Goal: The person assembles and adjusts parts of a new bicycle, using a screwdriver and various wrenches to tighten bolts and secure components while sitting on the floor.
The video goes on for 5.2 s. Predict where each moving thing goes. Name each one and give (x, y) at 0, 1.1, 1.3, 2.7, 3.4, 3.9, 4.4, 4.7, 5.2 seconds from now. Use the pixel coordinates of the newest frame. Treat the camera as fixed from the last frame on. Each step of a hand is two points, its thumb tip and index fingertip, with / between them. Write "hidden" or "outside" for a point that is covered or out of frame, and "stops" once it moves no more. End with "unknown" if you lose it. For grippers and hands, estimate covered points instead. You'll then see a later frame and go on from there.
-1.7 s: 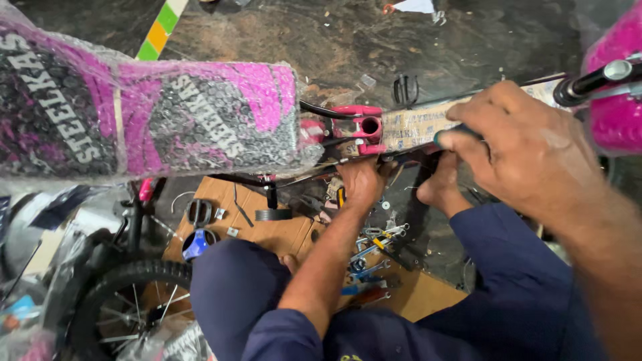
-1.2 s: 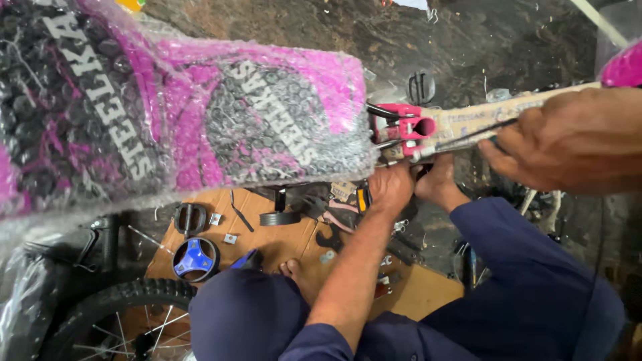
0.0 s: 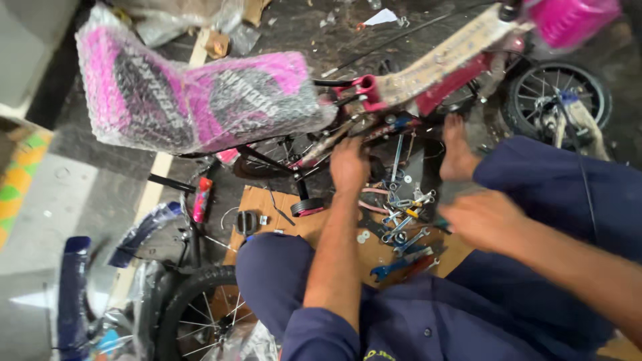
teal-handled screwdriver: (431, 225) (382, 233) stops
left hand: (367, 150)/(362, 137) (313, 147)/(304, 145) (305, 147)/(301, 152) (283, 157)/(274, 157) (289, 160)/(285, 159) (296, 168)/(290, 159) (295, 170)/(289, 160) stops
right hand: (454, 230)/(451, 217) (393, 108)/(413, 87) (393, 109)/(414, 88) (391, 116)/(411, 104) (395, 113)/(412, 90) (397, 112)/(416, 86) (396, 114)/(420, 84) (392, 117)/(420, 83) (308, 159)/(320, 161)

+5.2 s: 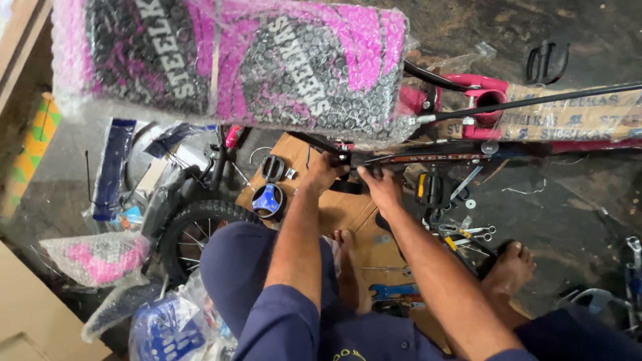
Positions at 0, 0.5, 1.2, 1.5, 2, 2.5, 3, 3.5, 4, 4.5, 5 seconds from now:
pink children's bicycle: (485, 110) (485, 110) (485, 110) (485, 110) (485, 110) (485, 110) (486, 82) (488, 84) (502, 93) (479, 124) (479, 124)
black pedal with orange reflector: (431, 190) (431, 190) (431, 190) (431, 190) (431, 190) (436, 188) (485, 173) (485, 176) (503, 194) stops
left hand: (347, 169)/(345, 159) (356, 171)/(343, 158) (361, 163)/(354, 153) (361, 158)/(361, 151) (377, 181)/(358, 166) (394, 151)/(373, 125) (377, 134)/(370, 121) (393, 154)/(388, 130) (398, 147)/(395, 143) (388, 145)/(397, 136) (388, 143)/(396, 134)
right hand: (361, 169)/(373, 174) (378, 160)/(385, 161) (374, 162)/(379, 147) (388, 154)/(387, 147) (387, 191)/(390, 186) (456, 186)/(441, 182) (486, 172)/(479, 170) (517, 185)/(493, 180) (499, 194)/(520, 188) (428, 149)/(427, 139) (411, 180)/(412, 173)

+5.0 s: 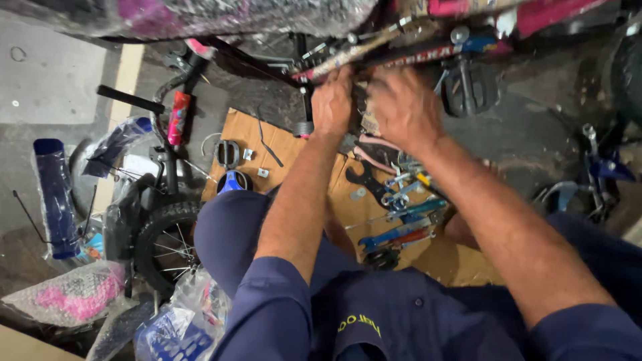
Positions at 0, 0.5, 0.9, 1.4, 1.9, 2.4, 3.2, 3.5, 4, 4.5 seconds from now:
left hand: (346, 78)/(352, 68) (346, 86)/(355, 67) (347, 84)/(356, 67) (354, 81)/(349, 77) (299, 95)/(293, 89) (338, 121)/(331, 115) (356, 137)/(350, 130) (361, 139)/(356, 131) (365, 143)/(359, 129) (364, 146)/(357, 131)
right hand: (376, 105)/(376, 96) (397, 198)/(393, 191) (386, 211)/(384, 206) (449, 259)/(448, 237) outside (518, 330)/(523, 326) (514, 337)/(517, 332) (495, 305)/(505, 294) (473, 284)/(477, 283) (515, 288)/(515, 288)

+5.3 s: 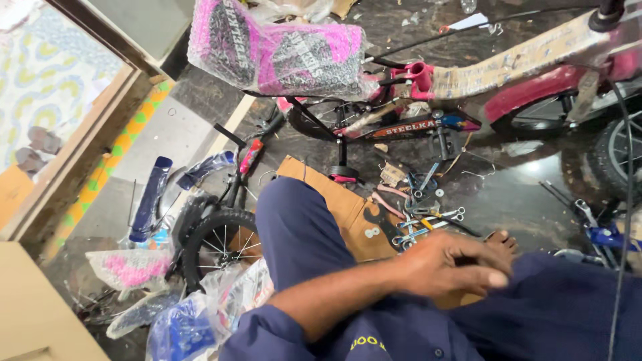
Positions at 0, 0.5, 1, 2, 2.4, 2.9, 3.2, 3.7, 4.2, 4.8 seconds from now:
left hand: (491, 281)/(495, 274) (369, 205)/(375, 194) (373, 204)/(376, 195) (343, 132)/(341, 113) (350, 128)/(343, 115) (346, 126)/(345, 124) (346, 126)/(345, 121) (351, 130)/(352, 120) (354, 137)/(353, 131) (350, 136)/(352, 131)
right hand: (549, 285)/(560, 279) (392, 213)/(393, 202) (382, 211)/(383, 201) (364, 133)/(364, 128) (358, 125)/(358, 119) (358, 130)/(357, 126) (360, 131)/(359, 126) (365, 125)/(364, 118) (352, 118)/(358, 102) (354, 117)/(356, 103)

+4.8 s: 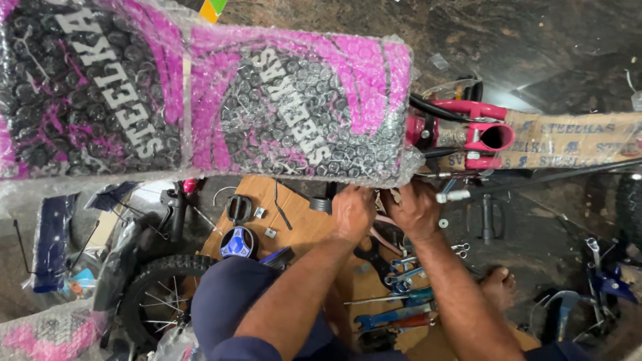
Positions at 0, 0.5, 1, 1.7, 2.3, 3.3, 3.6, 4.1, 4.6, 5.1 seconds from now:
teal-handled screwdriver: (396, 297) (396, 297) (396, 297) (396, 297) (396, 297) (414, 254) (391, 254) (391, 253) (390, 252) (390, 246)
left hand: (369, 195)/(372, 188) (373, 190)/(376, 180) (369, 194)/(375, 183) (372, 185)/(377, 172) (384, 188)/(388, 175) (377, 184)/(381, 173) stops
right hand: (386, 186)/(396, 172) (384, 185)/(387, 182) (388, 182)/(396, 180) (389, 183)/(409, 181) (412, 261)/(422, 254) (414, 305)/(424, 284) (391, 300)/(404, 279) (390, 299)/(404, 281) (389, 296)/(401, 278) (385, 293)/(394, 283)

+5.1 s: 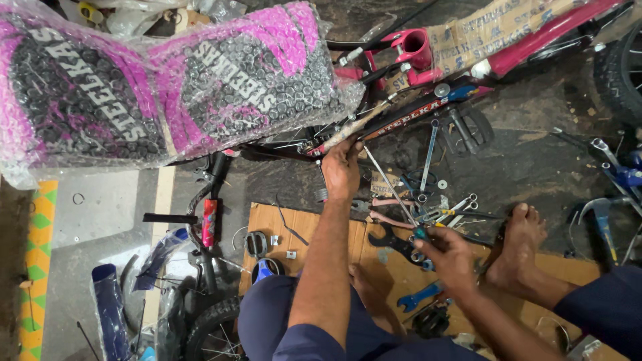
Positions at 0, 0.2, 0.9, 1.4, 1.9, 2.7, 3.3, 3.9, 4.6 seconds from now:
right hand: (415, 246)/(420, 234) (417, 242)/(422, 230) (427, 238)/(426, 227) (412, 249)/(412, 238) (423, 245)/(416, 237) (422, 239)/(418, 236) (426, 239)/(417, 235) (420, 239)/(421, 227) (416, 246)/(417, 227)

